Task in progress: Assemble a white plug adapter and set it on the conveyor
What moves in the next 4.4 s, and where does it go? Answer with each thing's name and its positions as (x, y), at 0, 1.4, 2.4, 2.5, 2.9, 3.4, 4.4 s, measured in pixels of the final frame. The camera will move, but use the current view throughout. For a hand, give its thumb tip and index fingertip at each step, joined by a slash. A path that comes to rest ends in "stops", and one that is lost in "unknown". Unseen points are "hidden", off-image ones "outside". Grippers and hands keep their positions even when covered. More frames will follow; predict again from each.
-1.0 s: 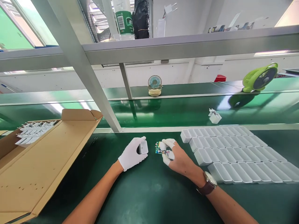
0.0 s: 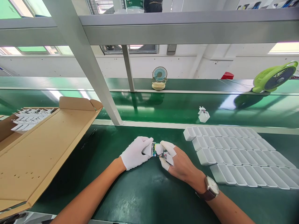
white adapter casing: (149, 149) (149, 151) (149, 151) (149, 151) (149, 150) (149, 150) (159, 151)
circuit board with white plug cap: (158, 149) (157, 150) (157, 150) (157, 150) (157, 150) (158, 149) (164, 154)
left hand: (149, 154)/(153, 140) (150, 156)/(154, 143) (151, 155)/(155, 144) (151, 155)/(155, 144) (150, 155)/(154, 142) (150, 154)/(155, 145) (155, 154)/(159, 150)

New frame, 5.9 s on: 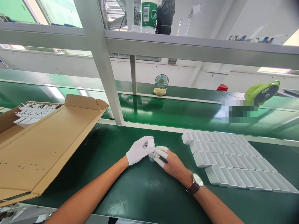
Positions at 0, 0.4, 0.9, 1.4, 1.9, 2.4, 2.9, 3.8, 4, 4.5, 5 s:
white adapter casing: (154, 154) (152, 153) (152, 154) (151, 149) (152, 152) (153, 153) (153, 152) (157, 147) (157, 147) (156, 148) (151, 148)
circuit board with white plug cap: (151, 144) (148, 144) (148, 144) (148, 137) (149, 145) (150, 145) (153, 141) (158, 154) (157, 152) (157, 137) (150, 139)
left hand: (153, 148)/(153, 139) (153, 150)/(153, 140) (153, 147)/(152, 137) (145, 138)/(147, 132) (151, 144)/(150, 135) (152, 144)/(150, 136) (151, 144)/(149, 134) (157, 151)/(159, 143) (155, 150)/(157, 140) (153, 147)/(154, 141) (151, 150)/(149, 144)
right hand: (157, 159)/(153, 149) (157, 158)/(155, 148) (158, 158)/(155, 148) (159, 153)/(154, 148) (156, 158)/(154, 148) (156, 160)/(156, 146) (159, 154)/(158, 143) (162, 145)/(158, 150) (162, 146)/(156, 147) (160, 148)/(156, 144) (161, 154)/(157, 145)

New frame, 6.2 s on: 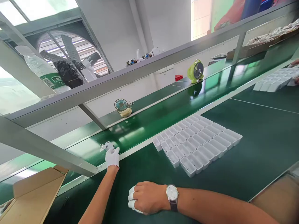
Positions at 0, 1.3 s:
white adapter casing: (109, 147) (83, 161)
circuit board with white plug cap: (103, 147) (79, 158)
white adapter casing: (157, 144) (120, 170)
left hand: (123, 146)/(122, 144) (122, 174)/(121, 170)
right hand: (135, 210)/(135, 204) (134, 207)/(131, 199)

